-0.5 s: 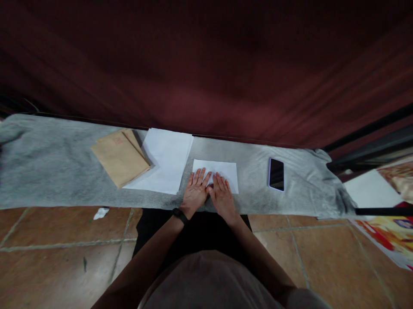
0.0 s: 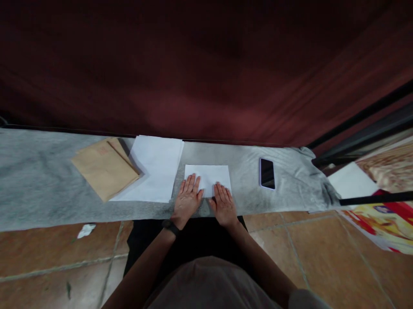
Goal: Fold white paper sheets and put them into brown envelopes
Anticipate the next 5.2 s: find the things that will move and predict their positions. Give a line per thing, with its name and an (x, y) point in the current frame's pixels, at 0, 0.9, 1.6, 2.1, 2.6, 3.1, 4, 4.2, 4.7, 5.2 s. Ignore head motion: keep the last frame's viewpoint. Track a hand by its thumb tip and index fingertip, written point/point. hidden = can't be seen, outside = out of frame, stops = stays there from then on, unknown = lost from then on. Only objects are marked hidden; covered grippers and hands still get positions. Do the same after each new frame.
left hand: (202, 191)/(199, 178) (207, 203)/(211, 187) (204, 194)/(205, 178) (200, 181)/(198, 170) (204, 180)/(206, 169) (202, 178)/(199, 167) (203, 200)/(205, 186) (202, 201)/(200, 187) (198, 205)/(193, 189) (198, 205)/(193, 189)
right hand: (211, 200)/(214, 186) (208, 199)/(209, 186) (214, 189)/(216, 177) (216, 180)/(220, 170) (209, 175)/(207, 166) (213, 176)/(217, 166) (208, 198)/(210, 185) (214, 198)/(217, 184) (229, 193)/(230, 183) (225, 187)/(225, 191)

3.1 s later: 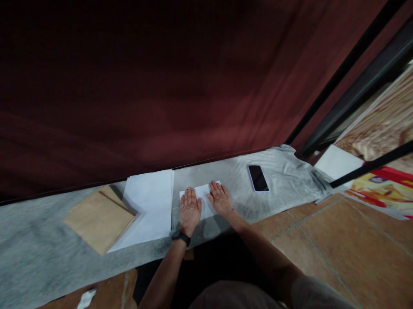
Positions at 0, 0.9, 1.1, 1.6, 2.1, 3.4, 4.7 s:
folded white paper sheet: (203, 201) (204, 201) (203, 201) (204, 202) (204, 201) (201, 212) (200, 201)
left hand: (198, 201)/(193, 190) (204, 223)/(203, 208) (203, 224)/(198, 210) (199, 230)/(191, 215) (199, 229)/(191, 215) (190, 218)/(185, 212) (187, 212)/(187, 216)
right hand: (208, 195)/(210, 185) (208, 219)/(207, 205) (214, 217)/(214, 203) (227, 208)/(226, 197) (222, 203)/(223, 207) (224, 227)/(210, 220) (216, 204)/(215, 204)

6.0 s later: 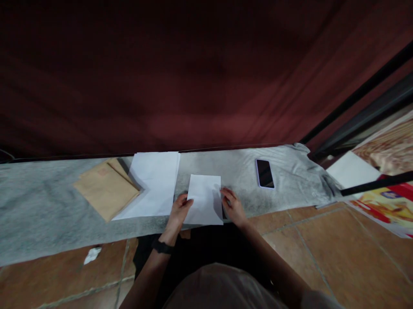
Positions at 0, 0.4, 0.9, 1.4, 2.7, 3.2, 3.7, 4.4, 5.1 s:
right hand: (224, 198)/(219, 191) (226, 207)/(214, 199) (226, 209)/(211, 202) (225, 212)/(211, 205) (220, 197)/(220, 196) (222, 192)/(222, 190) (208, 195)/(210, 182) (213, 195)/(213, 183) (204, 200)/(203, 188)

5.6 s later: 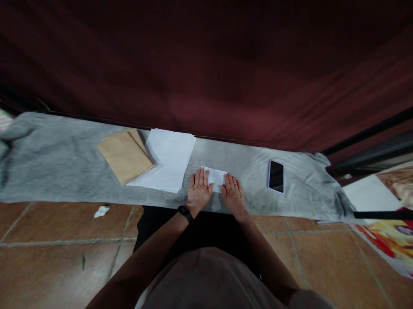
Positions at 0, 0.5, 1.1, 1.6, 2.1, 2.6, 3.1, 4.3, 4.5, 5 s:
folded white paper sheet: (214, 180) (213, 179) (214, 180) (213, 179) (215, 179) (223, 172) (217, 181) stops
left hand: (211, 185)/(207, 171) (222, 186)/(223, 174) (205, 183)/(202, 170) (203, 182)/(201, 177) (207, 179)/(205, 180) (215, 181)/(211, 171) unknown
right hand: (223, 188)/(226, 176) (226, 188)/(227, 177) (226, 187)/(228, 176) (227, 188)/(226, 178) (219, 192)/(220, 178) (232, 177)/(226, 175) (223, 186)/(221, 176) (220, 191)/(219, 179) stops

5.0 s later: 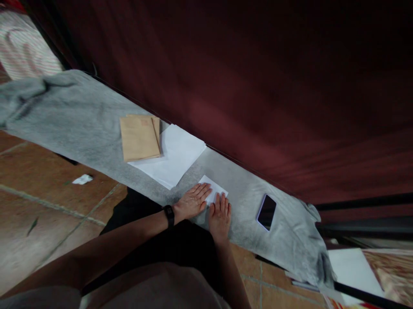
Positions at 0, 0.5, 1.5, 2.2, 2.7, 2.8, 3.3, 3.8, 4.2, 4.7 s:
folded white paper sheet: (212, 191) (213, 193) (213, 190) (213, 194) (226, 183) (220, 179) (213, 196) stops
left hand: (206, 203)/(212, 192) (208, 193)/(214, 184) (208, 201)/(215, 193) (209, 202)/(215, 192) (210, 196)/(223, 188) (212, 196)/(226, 188) (204, 204)/(212, 193) (203, 207)/(206, 190) (216, 208)/(219, 194) (208, 211)/(210, 193)
right hand: (213, 206)/(218, 195) (216, 207)/(222, 196) (212, 205)/(215, 196) (221, 194)/(224, 188) (231, 191)/(230, 188) (228, 197)/(225, 193) (219, 208)/(214, 197) (215, 207)/(220, 194) (219, 211)/(223, 199) (219, 211)/(224, 199)

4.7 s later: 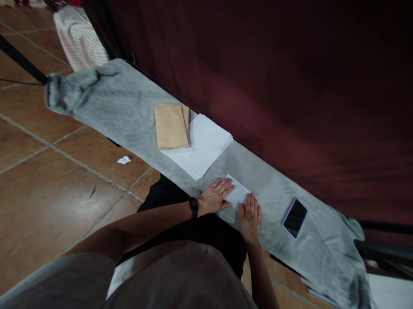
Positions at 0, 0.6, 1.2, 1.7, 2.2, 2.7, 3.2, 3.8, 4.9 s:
left hand: (230, 205)/(233, 187) (229, 205)/(232, 187) (215, 188)/(224, 184) (227, 187)/(229, 188) (228, 178)/(226, 180) (225, 178)/(226, 170) (237, 202)/(239, 186) (229, 201)/(234, 185) (221, 193)/(225, 184)
right hand: (241, 207)/(247, 196) (231, 212)/(238, 198) (228, 207)/(237, 195) (247, 203)/(242, 196) (252, 191)/(256, 183) (234, 196)/(239, 186) (235, 201)/(238, 188) (243, 205)/(249, 193) (237, 202)/(245, 192)

